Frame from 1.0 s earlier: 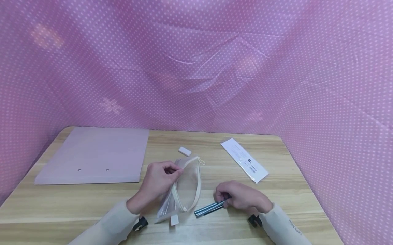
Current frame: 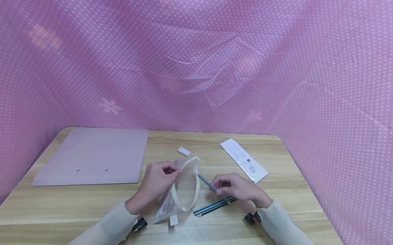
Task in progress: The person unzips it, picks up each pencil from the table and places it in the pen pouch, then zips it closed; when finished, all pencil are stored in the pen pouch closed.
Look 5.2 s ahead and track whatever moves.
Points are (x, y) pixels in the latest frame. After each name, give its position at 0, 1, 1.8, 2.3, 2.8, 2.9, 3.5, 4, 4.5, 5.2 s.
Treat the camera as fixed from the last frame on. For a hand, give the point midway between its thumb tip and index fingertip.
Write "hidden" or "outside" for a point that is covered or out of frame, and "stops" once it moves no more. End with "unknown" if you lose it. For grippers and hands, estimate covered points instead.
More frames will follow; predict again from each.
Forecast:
teal striped pencil: (216, 191) (209, 184) (190, 184) (190, 186) (186, 190) (186, 188) hidden hidden hidden hidden
right hand: (211, 190) (202, 181) (186, 176) (183, 176) (181, 182) (181, 181) (178, 182) (184, 176) (197, 171) (217, 175)

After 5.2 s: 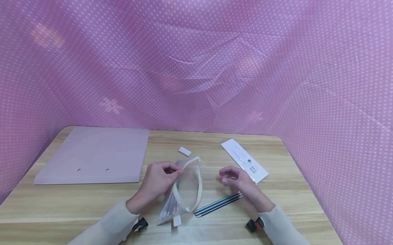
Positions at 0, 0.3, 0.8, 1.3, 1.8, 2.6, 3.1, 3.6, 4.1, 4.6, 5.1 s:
teal striped pencil: (217, 202) (217, 202) (220, 203) (222, 202) (220, 188) (207, 187) (201, 188) (192, 190) (189, 190) stops
right hand: (218, 176) (218, 192) (222, 203) (224, 201) (220, 190) (202, 183) (196, 182) (187, 180) (183, 182) stops

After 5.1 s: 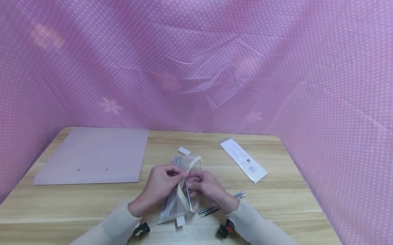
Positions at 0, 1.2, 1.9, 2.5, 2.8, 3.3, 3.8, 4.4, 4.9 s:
teal striped pencil: (187, 190) (183, 187) (181, 186) (179, 185) (179, 186) hidden hidden hidden hidden
teal striped pencil: (220, 204) (220, 204) (220, 204) (220, 204) (220, 204) (221, 203) (224, 203) (221, 188) (210, 185)
right hand: (183, 180) (180, 184) (194, 173) (218, 175) (222, 184) (224, 202) (225, 202) (222, 190) (205, 182)

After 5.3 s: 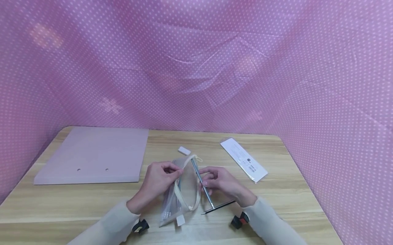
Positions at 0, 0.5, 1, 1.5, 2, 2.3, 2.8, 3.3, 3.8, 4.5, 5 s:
teal striped pencil: (203, 184) (191, 186) (189, 188) (188, 187) (184, 187) hidden hidden hidden hidden hidden hidden
right hand: (197, 178) (186, 176) (183, 181) (181, 180) (181, 183) (181, 185) (185, 178) (201, 172) (224, 180) (228, 207) (223, 200)

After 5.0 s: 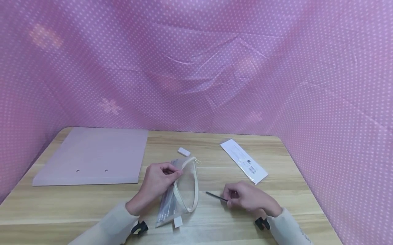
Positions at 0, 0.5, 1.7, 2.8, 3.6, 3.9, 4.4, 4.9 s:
translucent mesh zipper pen pouch: (178, 192) (178, 192) (182, 195) (181, 195) (182, 197) (181, 198) stops
black pencil: (226, 200) (213, 189) (186, 189) hidden hidden hidden hidden hidden
left hand: (179, 173) (179, 173) (182, 176) (181, 175) (182, 158) (190, 156) (187, 158) (185, 156)
right hand: (223, 202) (206, 184) (182, 182) (197, 156) (194, 159) (192, 158) (190, 158) (188, 162)

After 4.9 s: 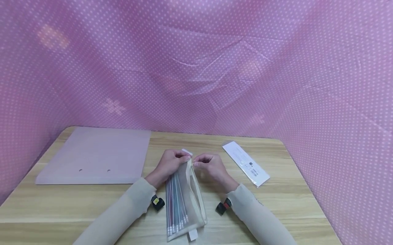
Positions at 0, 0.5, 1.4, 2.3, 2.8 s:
translucent mesh zipper pen pouch: (185, 201) (183, 195) (177, 190) (181, 185) (186, 194)
left hand: (187, 157) (182, 152) (174, 146) (163, 147) (152, 174)
right hand: (191, 163) (191, 175) (196, 205) (205, 193) (212, 173)

